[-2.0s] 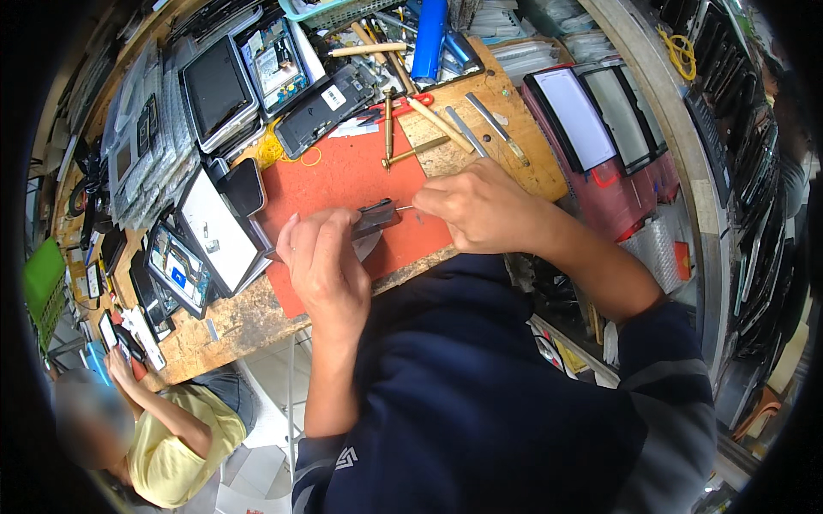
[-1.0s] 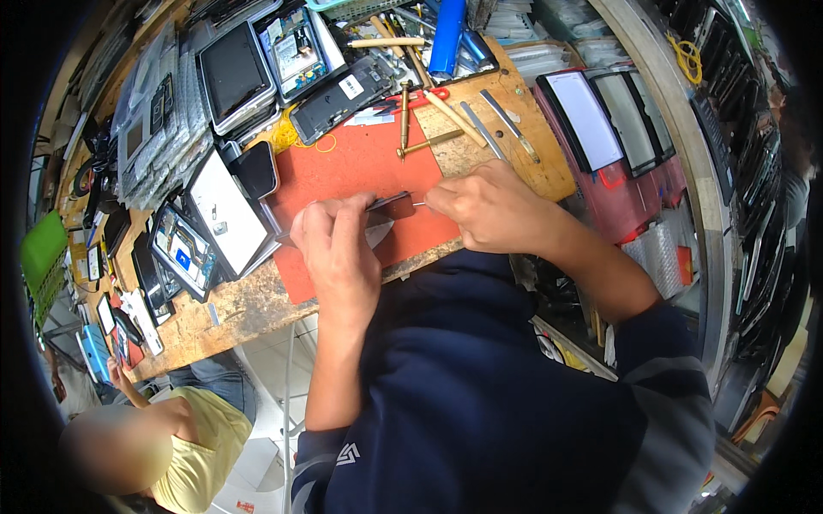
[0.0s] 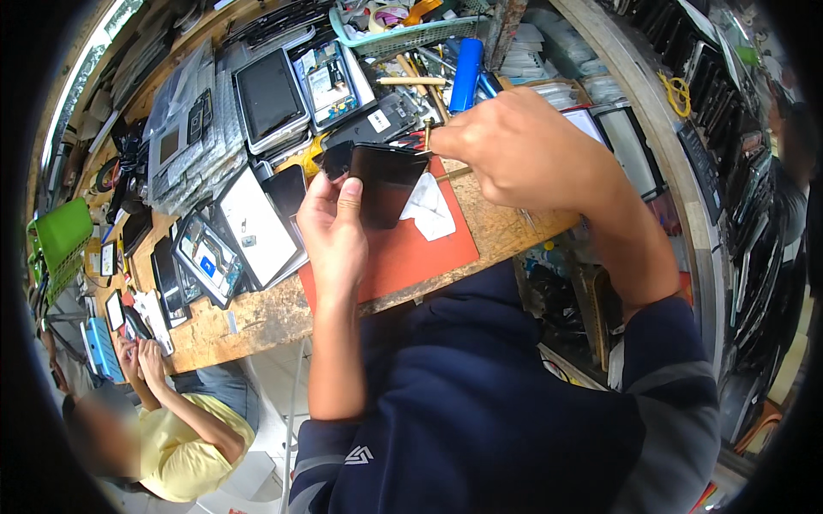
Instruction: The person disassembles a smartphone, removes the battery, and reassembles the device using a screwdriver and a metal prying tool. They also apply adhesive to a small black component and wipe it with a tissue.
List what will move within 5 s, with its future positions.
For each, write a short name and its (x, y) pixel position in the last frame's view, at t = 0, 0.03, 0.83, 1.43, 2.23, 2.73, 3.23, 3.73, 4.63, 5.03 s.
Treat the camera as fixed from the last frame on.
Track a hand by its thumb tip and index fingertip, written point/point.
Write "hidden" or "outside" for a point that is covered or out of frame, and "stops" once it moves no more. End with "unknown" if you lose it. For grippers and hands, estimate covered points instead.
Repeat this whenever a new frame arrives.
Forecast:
black phone screen assembly: (373, 182) (373, 181) (350, 181) (371, 182) (360, 187) (356, 193) (353, 202) (344, 224) (338, 233) (339, 231)
thin metal prying tool: (426, 153) (424, 152) (399, 164) (409, 144) (387, 145) (388, 177) (383, 189) (434, 173) (428, 182) (455, 245)
white tissue: (428, 208) (428, 208) (428, 208) (428, 208) (428, 208) (428, 208) (428, 208) (428, 208) (424, 208) (434, 171)
left hand: (353, 179)/(351, 167) (351, 177)/(350, 166) (333, 177)/(334, 162) (349, 185)/(359, 147) (322, 190)/(352, 147) (323, 201)/(341, 158) (339, 204)/(330, 186) (326, 232)/(327, 225) (316, 245)/(322, 242) (318, 246)/(330, 239)
right hand: (482, 155)/(452, 146) (478, 156)/(452, 148) (426, 184)/(412, 172) (452, 155)/(437, 145) (442, 170)/(426, 161) (422, 199)/(413, 190) (432, 207)/(420, 194) (453, 181)/(453, 177) (411, 181)/(413, 175) (410, 247)/(421, 236)

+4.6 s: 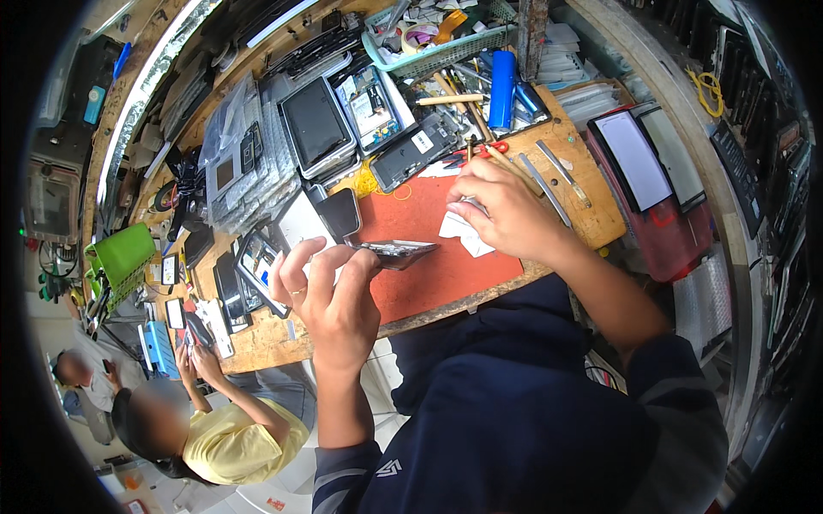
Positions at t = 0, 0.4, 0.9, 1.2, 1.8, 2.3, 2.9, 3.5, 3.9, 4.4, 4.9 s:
thin metal prying tool: (471, 200) (484, 268) (437, 262) (442, 260) (444, 259) (432, 254) (420, 252) (412, 256) (410, 256) (463, 262) (469, 268)
right hand: (455, 200)/(456, 195) (445, 270)/(451, 262) (429, 266)/(419, 256) (427, 261)/(426, 255) (422, 260)/(428, 256) (410, 253)/(419, 249) (439, 271)/(441, 260) (439, 271)/(431, 259) (440, 270)/(430, 263) (450, 261)/(460, 261) (458, 265)/(460, 260)

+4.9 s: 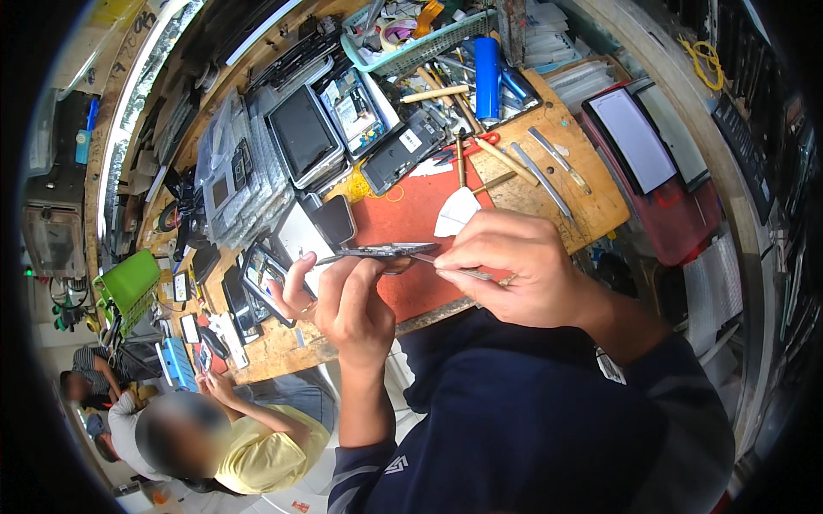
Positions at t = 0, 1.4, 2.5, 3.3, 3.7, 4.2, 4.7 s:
black phone screen assembly: (379, 253) (300, 432) (344, 355) (405, 334) (409, 336) (407, 332) (422, 319)
blue-green plastic waste basket: hidden hidden (397, 285) (394, 324) stops
left hand: (363, 271)/(376, 267) (293, 460)/(280, 458) (348, 358)/(342, 359) (412, 338)/(390, 339) (412, 342)/(397, 343) (419, 343)/(402, 335) (433, 338)/(425, 329)
right hand: (449, 267)/(450, 263) (456, 236)/(450, 229) (437, 280)/(443, 274) (405, 320)/(419, 331) (411, 327)/(421, 335) (423, 326)/(428, 330) (431, 321)/(442, 328)

